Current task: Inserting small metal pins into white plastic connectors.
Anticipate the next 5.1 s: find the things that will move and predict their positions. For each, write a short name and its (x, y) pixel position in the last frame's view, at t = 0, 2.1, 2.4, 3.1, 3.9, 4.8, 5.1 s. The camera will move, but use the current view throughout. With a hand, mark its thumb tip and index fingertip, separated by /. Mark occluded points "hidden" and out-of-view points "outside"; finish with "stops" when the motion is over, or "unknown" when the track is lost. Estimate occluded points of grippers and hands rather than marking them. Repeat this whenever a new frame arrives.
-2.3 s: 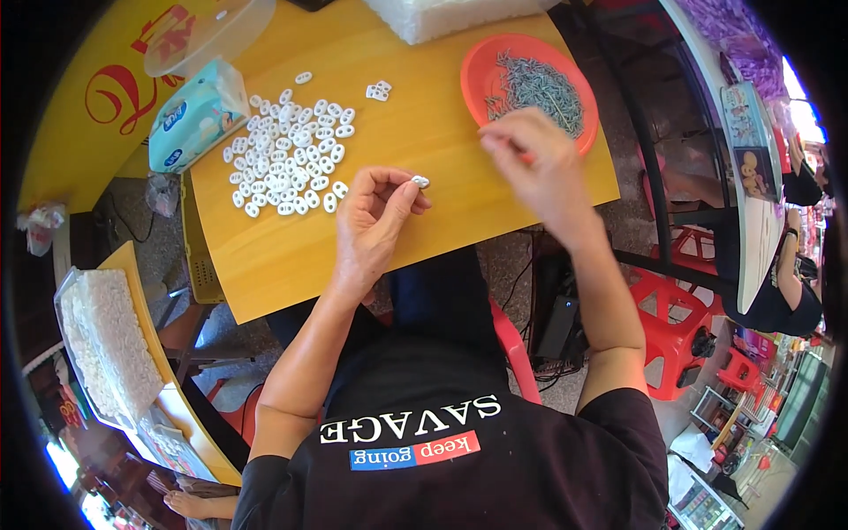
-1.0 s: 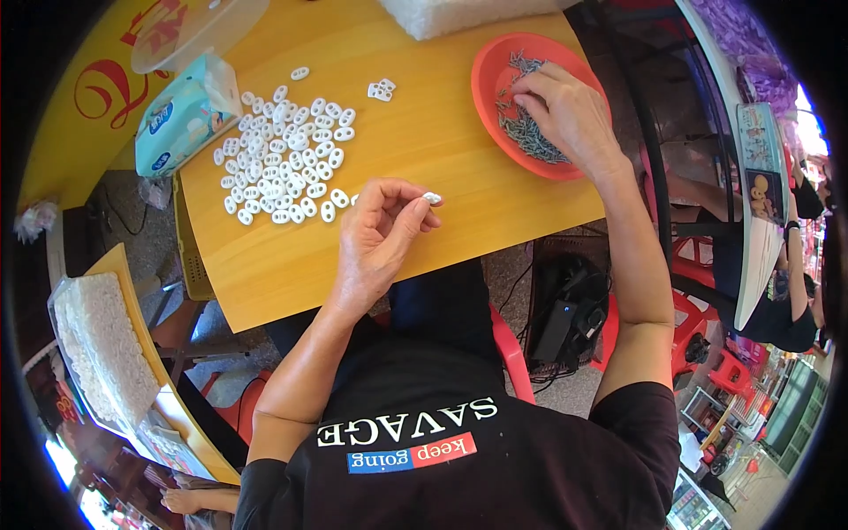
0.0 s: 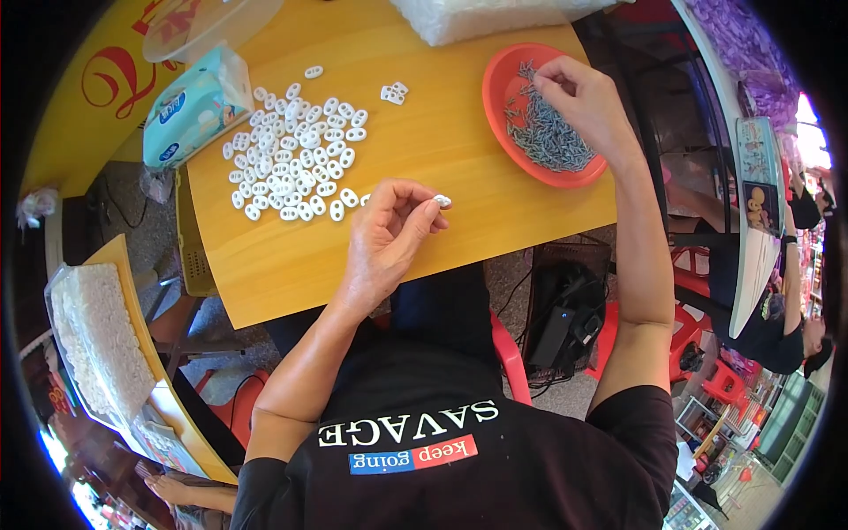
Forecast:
right hand: (540, 84)/(542, 82) (518, 96)/(521, 94) (517, 93)/(521, 90) (541, 90)/(540, 86) (525, 99)/(524, 91) (552, 83)/(535, 74) (552, 88)/(537, 72)

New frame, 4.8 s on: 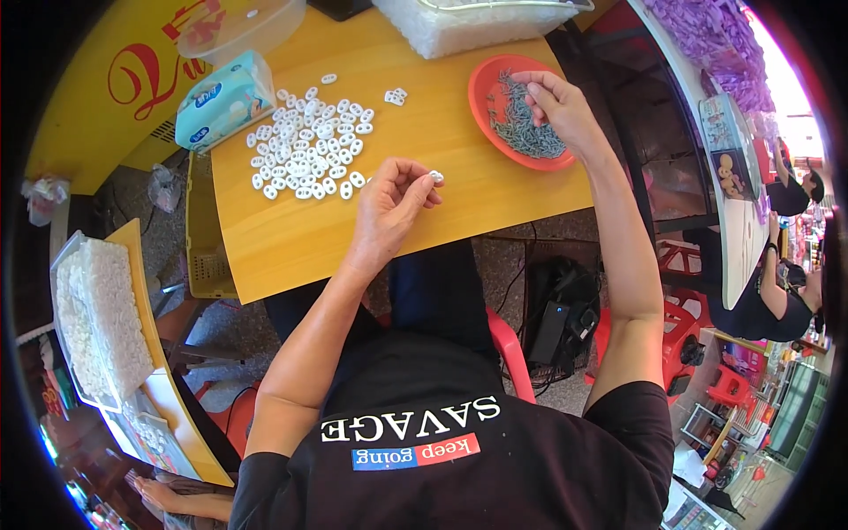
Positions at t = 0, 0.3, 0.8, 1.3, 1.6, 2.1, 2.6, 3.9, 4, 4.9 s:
white plastic connector: (436, 176) (436, 176) (436, 176) (429, 170) (429, 166) (429, 168) (429, 172) (407, 183) (407, 186) (410, 206)
small metal pin: (522, 83) (523, 82) (519, 82) (459, 140) (437, 159) (436, 165) (435, 168) (413, 186) (414, 188) (414, 205)
right hand: (528, 86)/(514, 80) (527, 88)/(515, 77) (526, 87)/(515, 76) (473, 139)/(462, 135) (446, 156)/(436, 158) (444, 158)/(438, 160) (442, 163)/(439, 167) (429, 185)/(428, 172) (428, 187)/(429, 176) (421, 205)/(427, 208)

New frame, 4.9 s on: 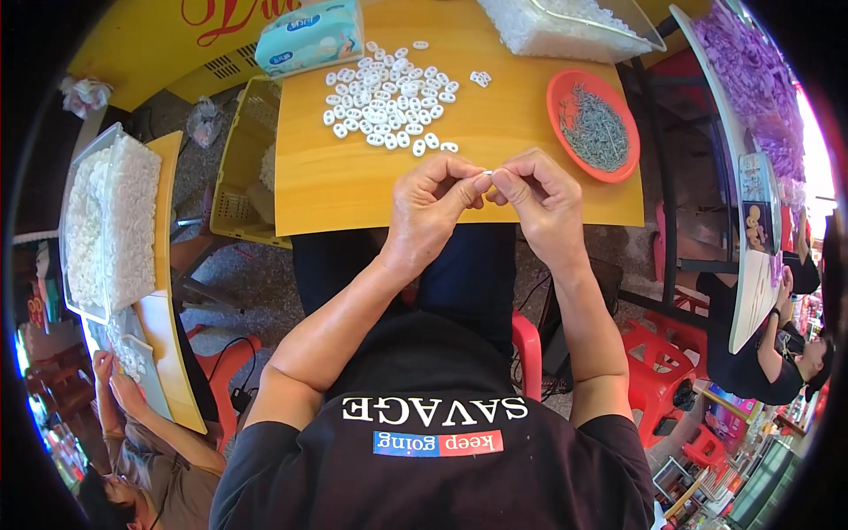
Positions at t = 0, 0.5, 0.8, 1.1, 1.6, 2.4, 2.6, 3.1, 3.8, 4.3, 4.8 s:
white plastic connector: (486, 174) (419, 167) (423, 164) (462, 160) (463, 152) (469, 159) (470, 159) (472, 159) (469, 156) stops
small metal pin: (490, 174) (426, 164) (431, 161) (471, 159) (471, 155) hidden hidden hidden hidden hidden hidden
white oval two-hole connector shell: (449, 147) (447, 146) (460, 144) (478, 140) (486, 149) (489, 154) (489, 154) (482, 159) (479, 152) (480, 152) (473, 155)
left hand: (485, 181)/(482, 179) (416, 171)/(418, 172) (420, 166)/(421, 166) (460, 161)/(462, 161) (460, 153)/(465, 154) (471, 162)/(470, 160) (472, 163)/(470, 161) (473, 161)/(472, 163) (468, 161)/(468, 165) (460, 161)/(459, 164) (461, 161)/(460, 164)
right hand: (497, 175)/(500, 180) (459, 147)/(461, 136) (462, 147)/(462, 136) (493, 135)/(482, 129) (497, 153)/(491, 135) (499, 156)/(493, 137) (498, 157)/(491, 139) (494, 160)/(483, 144) (487, 160)/(482, 138) (491, 160)/(486, 139) (481, 163)/(478, 143)

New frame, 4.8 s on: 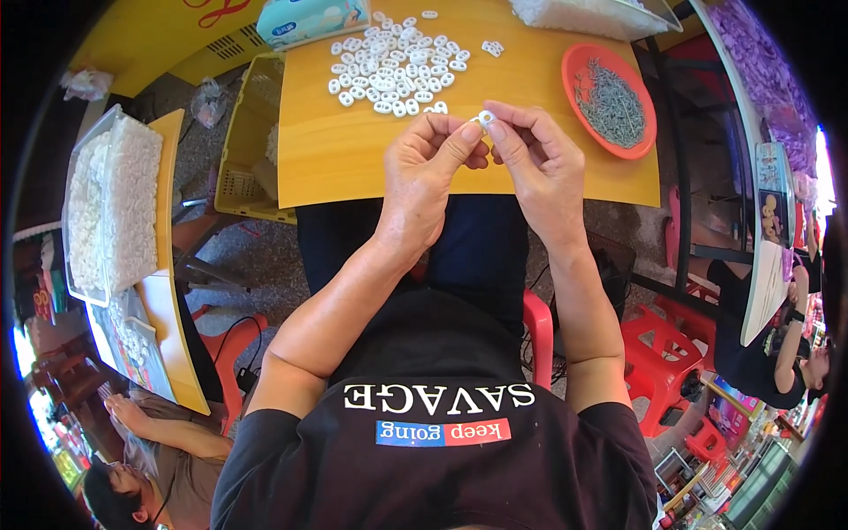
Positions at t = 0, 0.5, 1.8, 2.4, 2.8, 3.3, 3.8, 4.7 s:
white plastic connector: (476, 122) (469, 115) (245, 95) hidden hidden hidden hidden hidden
white oval two-hole connector shell: (486, 119) (479, 112) (245, 95) hidden hidden hidden hidden hidden
left hand: (473, 127)/(472, 131) (458, 118)/(464, 116) (258, 96)/(254, 88) (301, 121)/(286, 97) (322, 120)/(313, 101) (325, 117)/(318, 99) (332, 113)/(324, 98) (333, 110)/(329, 100)
right hand: (495, 129)/(491, 109) (492, 118)/(484, 97) (510, 63)/(508, 59) (504, 68)/(509, 68) (509, 104)/(510, 91) (513, 101)/(513, 88) stops

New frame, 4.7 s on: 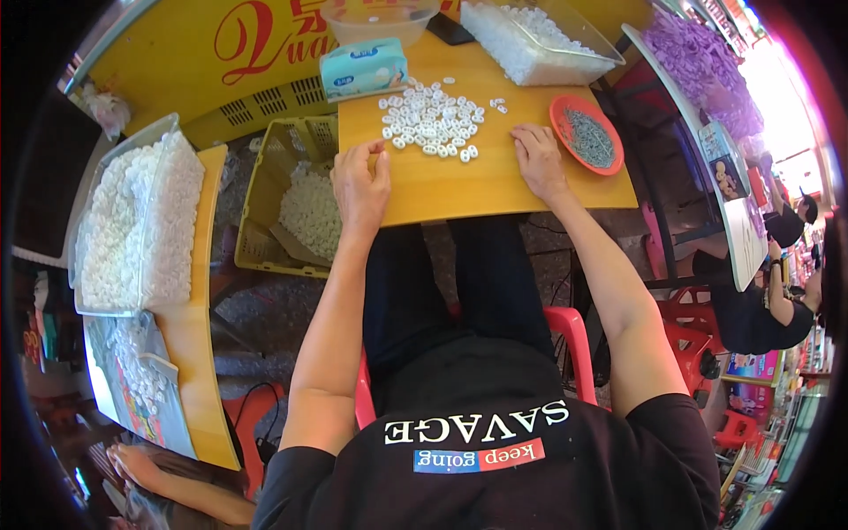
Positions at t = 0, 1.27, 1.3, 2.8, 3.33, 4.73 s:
right hand: (519, 141)/(516, 133) (512, 142)/(508, 133) (512, 142)/(508, 133) (509, 139)/(507, 133) (512, 144)/(509, 137) (501, 110)/(505, 109)

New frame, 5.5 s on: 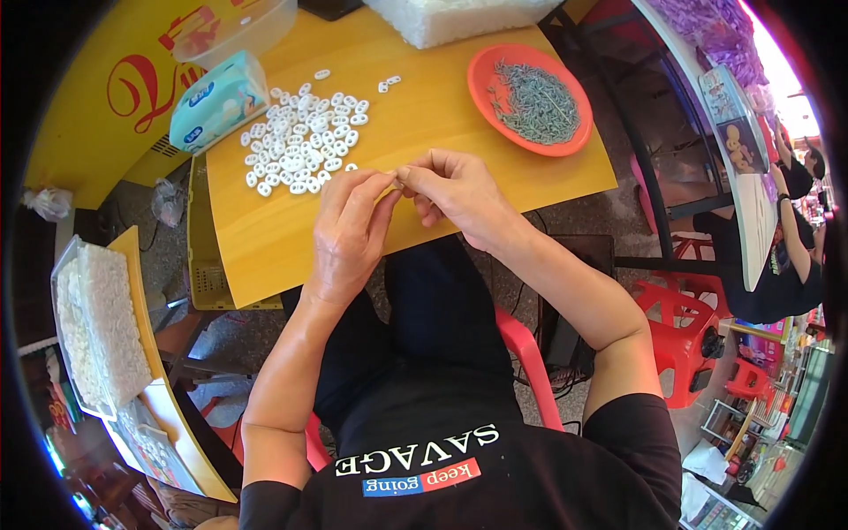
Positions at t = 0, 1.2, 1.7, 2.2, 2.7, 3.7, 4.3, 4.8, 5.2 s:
white plastic connector: (398, 179) (418, 171) (416, 169) (399, 163) (401, 185) (401, 193) (410, 225) (357, 231) (338, 231)
small metal pin: hidden hidden hidden (416, 148) (414, 177) (413, 190) (418, 222) (364, 226) (343, 224)
left hand: (389, 195)/(389, 176) (411, 178)/(413, 171) (409, 175)/(411, 170) (394, 167)/(400, 164) (398, 189)/(402, 190) (403, 198)/(406, 199) (410, 228)/(413, 230) (355, 237)/(359, 239) (334, 236)/(339, 237)
right hand: (400, 169)/(403, 181) (504, 94)/(505, 88) (504, 97)/(504, 89) (428, 142)/(420, 135) (422, 167)/(413, 166) (415, 182)/(416, 180) (425, 217)/(433, 211) (377, 207)/(379, 198) (377, 177)/(372, 169)

